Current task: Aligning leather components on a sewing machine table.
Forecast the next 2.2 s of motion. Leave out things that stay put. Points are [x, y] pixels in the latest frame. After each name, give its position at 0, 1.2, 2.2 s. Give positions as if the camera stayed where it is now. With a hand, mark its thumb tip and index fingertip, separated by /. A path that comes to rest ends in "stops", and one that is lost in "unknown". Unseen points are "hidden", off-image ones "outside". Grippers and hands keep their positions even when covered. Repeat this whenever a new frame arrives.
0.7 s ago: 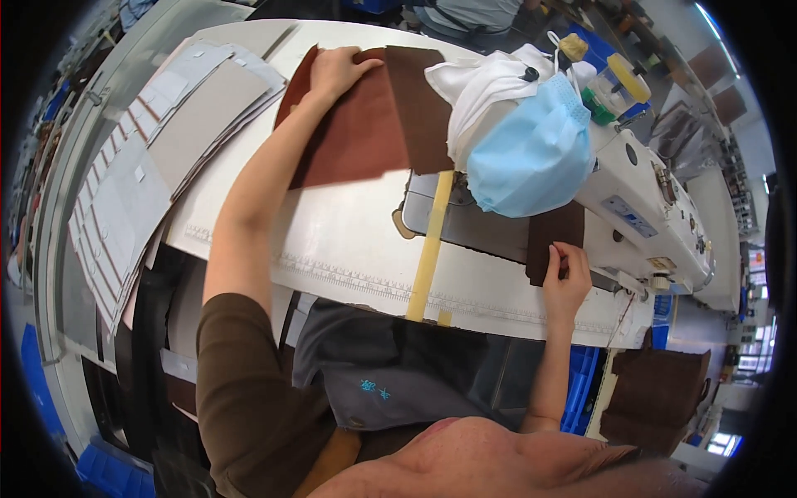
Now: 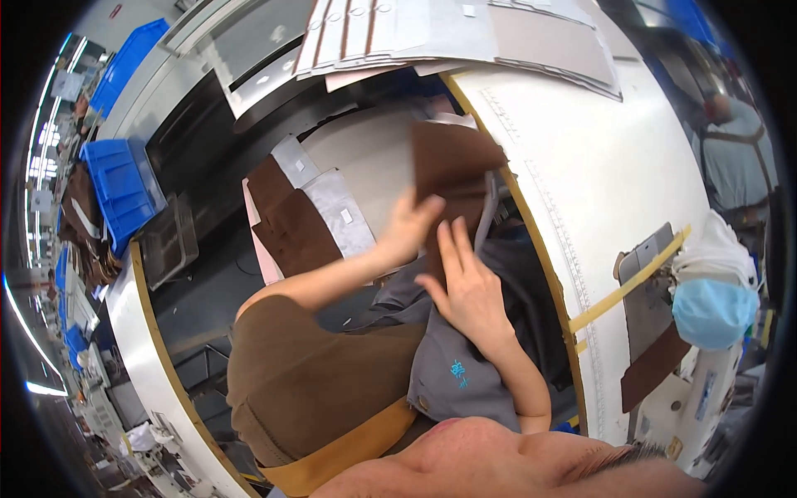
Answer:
joined red-brown and dark brown leather panel: [451, 187] [369, 192] hidden
red-brown leather panel with grey backing: [498, 31] [479, 34] [528, 211]
dark brown leather piece: [655, 365] [643, 376] [609, 335]
left hand: [442, 200]/[432, 175] outside [619, 243]/[626, 222]
right hand: [427, 273]/[446, 227] [635, 396]/[638, 404] [609, 300]/[630, 284]

